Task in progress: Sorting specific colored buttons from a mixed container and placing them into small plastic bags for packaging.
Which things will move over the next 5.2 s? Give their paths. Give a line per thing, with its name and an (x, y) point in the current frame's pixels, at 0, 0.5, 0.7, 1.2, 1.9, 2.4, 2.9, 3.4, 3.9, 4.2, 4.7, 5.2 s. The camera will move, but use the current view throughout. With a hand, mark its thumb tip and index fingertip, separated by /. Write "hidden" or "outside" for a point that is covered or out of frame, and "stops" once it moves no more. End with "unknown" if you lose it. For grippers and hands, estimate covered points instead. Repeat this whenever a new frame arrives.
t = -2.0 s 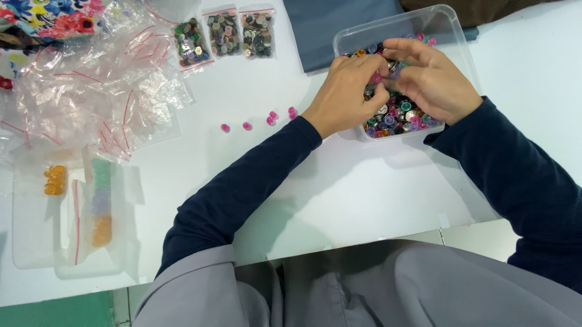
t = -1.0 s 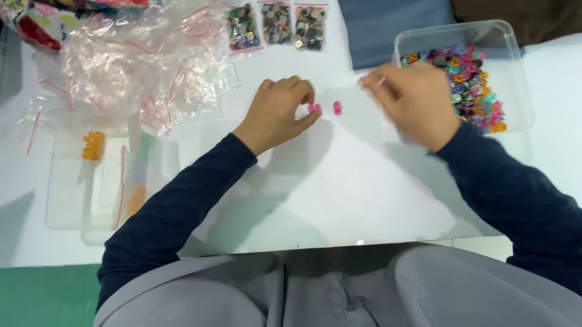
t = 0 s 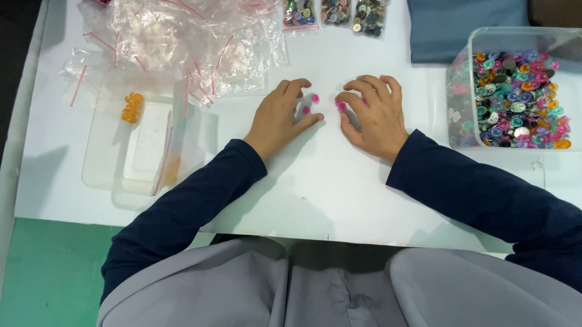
pair of pink buttons: (310, 104) (313, 102) (314, 104) (319, 106) (320, 103) (320, 103) (321, 102) (323, 101) stops
pair of pink buttons: (341, 105) (342, 107) (348, 104) (346, 104) (345, 105) (344, 102) (345, 104) (391, 95) stops
left hand: (319, 116)/(308, 86) (308, 112)/(319, 95) (312, 112)/(320, 94) (321, 111)/(327, 91) (321, 110)/(327, 100) (319, 110)/(326, 100) (320, 110)/(325, 100) (401, 68)/(412, 45) (515, 130)/(551, 81) (474, 135)/(523, 83) (490, 121)/(524, 80) (540, 63)/(558, 48)
right hand: (340, 111)/(337, 100) (342, 110)/(336, 102) (348, 108)/(344, 99) (346, 109)/(343, 99) (343, 109)/(340, 99) (345, 110)/(340, 96) (346, 108)/(342, 97) (418, 92)/(425, 57) (498, 139)/(501, 87) (483, 141)/(507, 94) (496, 123)/(499, 88) (548, 77)/(545, 57)

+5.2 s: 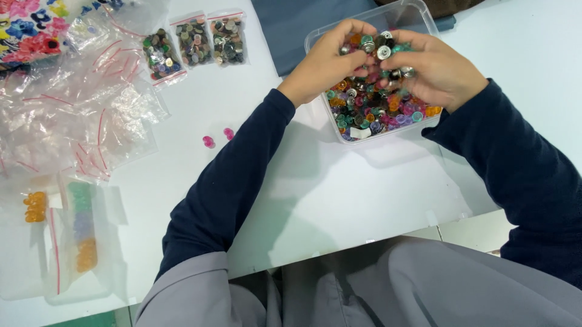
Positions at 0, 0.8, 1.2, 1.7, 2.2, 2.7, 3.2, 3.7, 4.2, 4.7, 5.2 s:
small bunch of pink buttons: hidden hidden hidden hidden (387, 39) (382, 49) (373, 57) (219, 87) (167, 158) (163, 157) (170, 160)
left hand: (366, 54)/(376, 35) (368, 43)/(374, 28) (375, 41)/(377, 29) (378, 43)/(372, 27) (367, 48)/(379, 31) (386, 57)/(377, 53) (381, 63)/(370, 56) (232, 88)/(214, 85) (177, 158)/(169, 155) (182, 156)/(175, 156) (186, 157)/(172, 150)
right hand: (380, 63)/(371, 45) (380, 66)/(369, 41) (379, 59)/(366, 51) (375, 58)/(370, 48) (387, 44)/(382, 39) (384, 48)/(379, 51) (387, 41)/(386, 42) (329, 66)/(327, 61) (163, 151)/(152, 136) (169, 151)/(167, 146) (176, 151)/(181, 148)

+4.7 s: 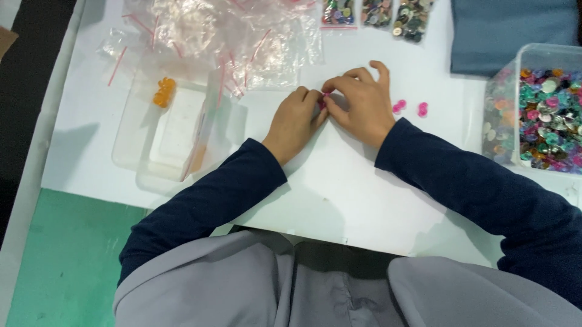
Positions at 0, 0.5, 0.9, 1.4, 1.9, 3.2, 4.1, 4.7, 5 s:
small clear zip bag with red seal: hidden hidden hidden (317, 61) (356, 84) (364, 129) (348, 148) (343, 148) (339, 150)
small bunch of pink buttons: (324, 100) (316, 105) (347, 106) stops
left hand: (326, 107)/(320, 104) (329, 109)/(318, 98) (330, 113)/(315, 91) (327, 109)/(315, 83) (333, 99)/(330, 96) (331, 98)/(356, 111) (360, 140)/(358, 134) (361, 122)/(359, 125) (358, 123)/(348, 128)
right hand: (326, 97)/(326, 92) (329, 100)/(332, 99) (322, 77)/(319, 63) (329, 65)/(331, 65) (380, 52)/(379, 61) (391, 123)/(388, 127) (368, 127)/(366, 131) (366, 131)/(365, 130) (365, 135)/(365, 123)

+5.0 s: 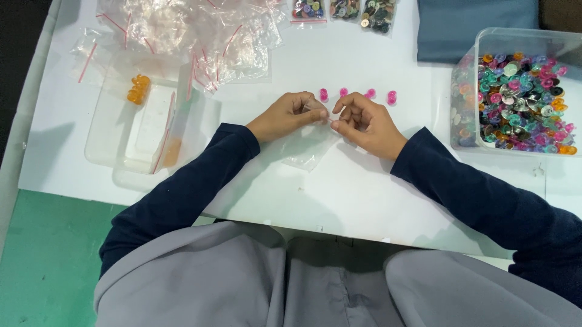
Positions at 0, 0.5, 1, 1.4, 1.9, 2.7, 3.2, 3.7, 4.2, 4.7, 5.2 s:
small clear zip bag with red seal: (311, 142) (315, 132) (315, 133) (313, 131) (309, 131) (312, 138) (305, 120) (297, 114) (302, 141) (311, 152) (303, 113)
pair of pink buttons: (324, 94) (324, 94) (324, 94) (324, 94) (324, 94) (324, 94) (334, 87) (308, 100) (278, 135) (280, 133) (282, 130)
small bunch of pink buttons: (301, 94) (301, 94) (301, 94) (301, 94) (301, 94) (301, 94) (301, 94) (301, 94) (301, 94) (311, 83) (320, 71)
left hand: (328, 114)/(319, 120) (329, 129)/(315, 124) (330, 132)/(318, 123) (333, 106)/(330, 123) (322, 104)/(326, 127) (323, 130)/(331, 125) (310, 100)/(326, 108) (304, 86)/(325, 97) (313, 136)/(322, 133) (320, 157)/(330, 145) (299, 89)/(321, 95)
right hand: (335, 126)/(334, 113) (332, 128)/(328, 117) (331, 130)/(327, 122) (335, 128)/(332, 125) (340, 116)/(336, 115) (342, 85)/(334, 81) (327, 89)/(324, 86) (317, 88)/(314, 78) (305, 101)/(287, 90) (306, 102)/(299, 102) (319, 76)/(315, 72)

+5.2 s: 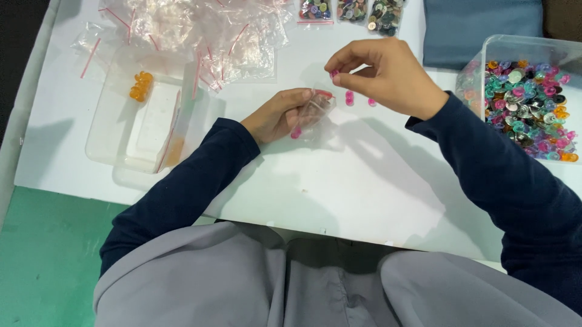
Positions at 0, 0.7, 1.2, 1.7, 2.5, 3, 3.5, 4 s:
small clear zip bag with red seal: (312, 115) (313, 115) (308, 96) (313, 108) (313, 108) (338, 108) (346, 110) (347, 109)
pair of pink buttons: (296, 133) (300, 134) (298, 120) hidden hidden hidden hidden hidden
pair of pink buttons: (349, 98) (349, 98) (349, 103) (347, 76) (303, 120) hidden hidden hidden
pair of pink buttons: (372, 102) hidden hidden hidden (373, 99) (379, 69) (340, 124) hidden
small bunch of pink buttons: (335, 74) (316, 112) (300, 114) hidden hidden hidden hidden hidden
left hand: (310, 91)/(331, 97) (311, 92)/(297, 123) (293, 66)/(323, 81) (307, 80)/(333, 90) (306, 80)/(331, 90) (336, 79)/(360, 92) (345, 81)/(367, 89) (342, 77)/(362, 92)
right hand: (332, 79)/(328, 74) (319, 93)/(321, 91) (352, 109)/(343, 101) (344, 80)/(344, 76) (375, 97)/(366, 90) (377, 73)/(374, 65) (378, 78)/(372, 68) (399, 108)/(397, 107)

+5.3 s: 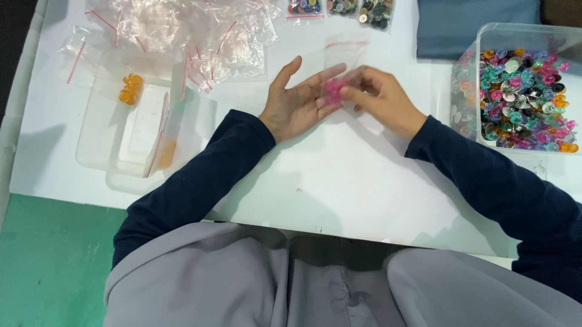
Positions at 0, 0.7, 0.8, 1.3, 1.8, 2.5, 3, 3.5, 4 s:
small clear zip bag with red seal: (342, 73) (351, 68) (349, 72) (359, 76) (361, 76) (366, 75) (370, 84) (361, 67) (362, 75)
left hand: (301, 59)/(345, 66) (348, 111)/(348, 99) (349, 112)/(348, 105) (346, 114)/(347, 107) (346, 108)/(347, 103) (341, 109)/(343, 97) (343, 107)/(345, 98) (339, 99)/(341, 89) (337, 102)/(341, 92)
right hand: (342, 89)/(343, 89) (348, 87)/(346, 81) (346, 92)/(343, 89) (351, 94)/(345, 93) (347, 97)/(345, 94) (349, 97)/(347, 92) (350, 105)/(347, 97) (352, 99)/(350, 92) (349, 101)/(349, 97)

